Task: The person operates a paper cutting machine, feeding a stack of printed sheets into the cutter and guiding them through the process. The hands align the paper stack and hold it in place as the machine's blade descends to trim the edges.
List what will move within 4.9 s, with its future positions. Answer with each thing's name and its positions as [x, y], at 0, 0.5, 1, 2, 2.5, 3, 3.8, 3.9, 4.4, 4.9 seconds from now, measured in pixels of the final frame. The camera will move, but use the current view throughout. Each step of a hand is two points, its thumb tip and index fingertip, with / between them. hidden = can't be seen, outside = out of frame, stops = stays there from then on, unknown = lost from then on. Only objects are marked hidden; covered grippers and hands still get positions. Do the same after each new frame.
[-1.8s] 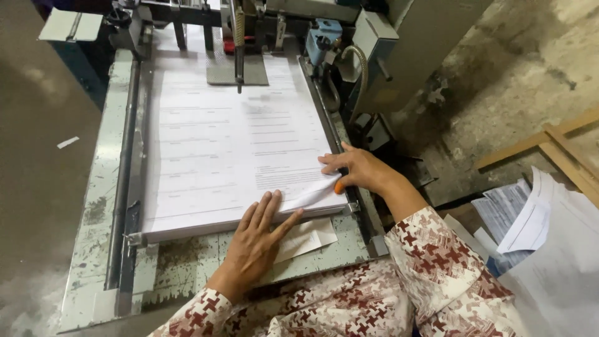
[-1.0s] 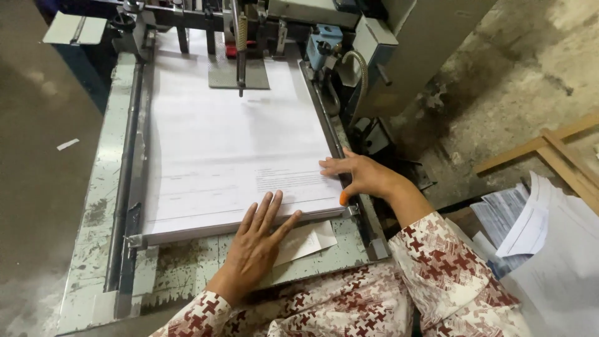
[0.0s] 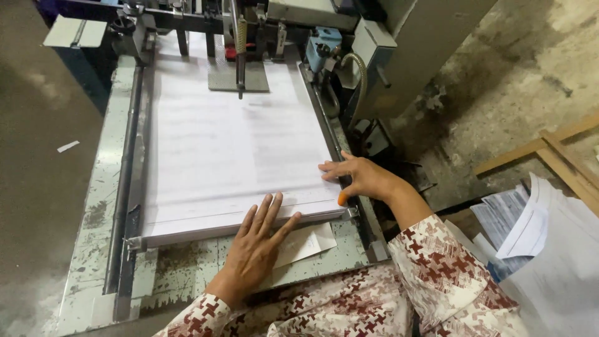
right hand: [341, 205]/[323, 178] [340, 202]/[323, 179] [342, 206]/[323, 180] [340, 201]/[323, 178] [339, 199]/[324, 179] [339, 200]/[324, 182] [340, 204]/[321, 177] [336, 194]/[323, 180] [338, 202]/[321, 180] [340, 204]/[322, 180]

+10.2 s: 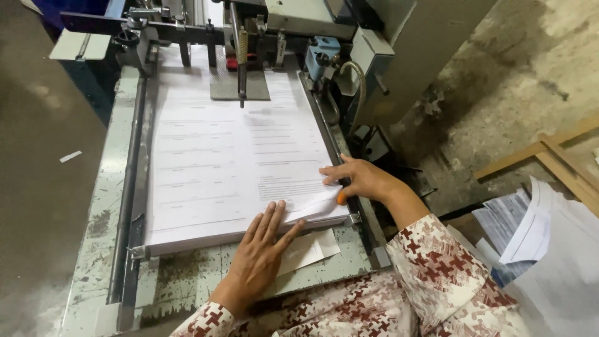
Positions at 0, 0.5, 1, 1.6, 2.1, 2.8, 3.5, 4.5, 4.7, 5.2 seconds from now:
right hand: [340, 203]/[323, 184] [341, 202]/[324, 182] [336, 202]/[325, 184] [346, 210]/[324, 184] [341, 205]/[324, 183] [345, 211]/[324, 185] [337, 202]/[329, 190] [345, 210]/[327, 189] [337, 193]/[335, 191] [337, 197]/[333, 191]

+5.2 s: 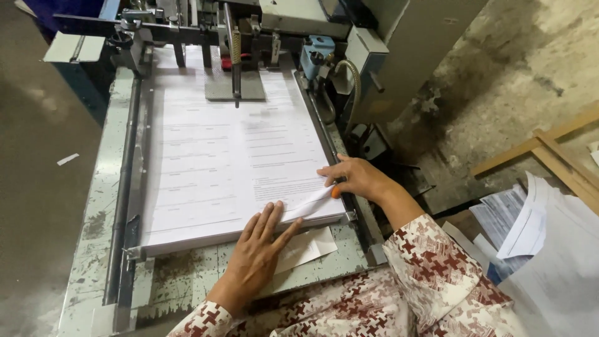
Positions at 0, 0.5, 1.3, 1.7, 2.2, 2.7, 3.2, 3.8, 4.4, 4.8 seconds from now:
left hand: [268, 245]/[298, 219] [279, 244]/[298, 216] [277, 248]/[302, 217] [281, 248]/[302, 218] stops
right hand: [332, 196]/[328, 189] [341, 208]/[317, 181] [332, 196]/[324, 187] [334, 199]/[322, 185] [338, 206]/[319, 182] [341, 209]/[318, 179] [337, 206]/[317, 181] [331, 194]/[323, 185] stops

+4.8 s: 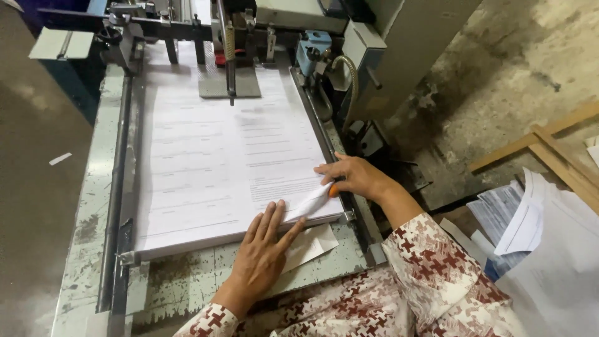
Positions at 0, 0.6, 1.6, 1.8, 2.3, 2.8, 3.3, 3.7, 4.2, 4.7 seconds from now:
right hand: [329, 194]/[321, 185] [331, 196]/[321, 183] [331, 196]/[323, 185] [335, 207]/[322, 187] [335, 198]/[323, 183] [330, 190]/[327, 188] stops

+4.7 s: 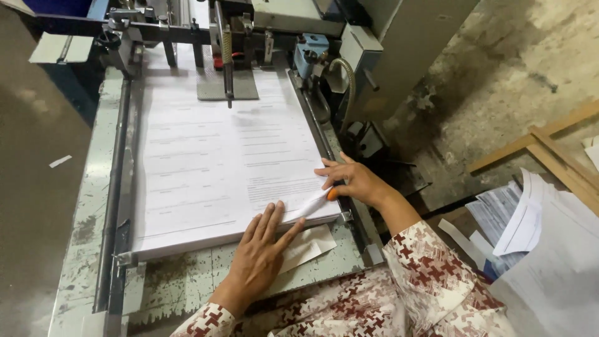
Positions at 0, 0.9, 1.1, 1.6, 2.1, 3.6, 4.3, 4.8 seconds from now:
right hand: [327, 197]/[325, 194] [326, 199]/[323, 195] [330, 204]/[322, 193] [329, 203]/[320, 191] [331, 206]/[322, 195] [324, 196]/[321, 193] [331, 209]/[319, 194] [330, 203]/[322, 193]

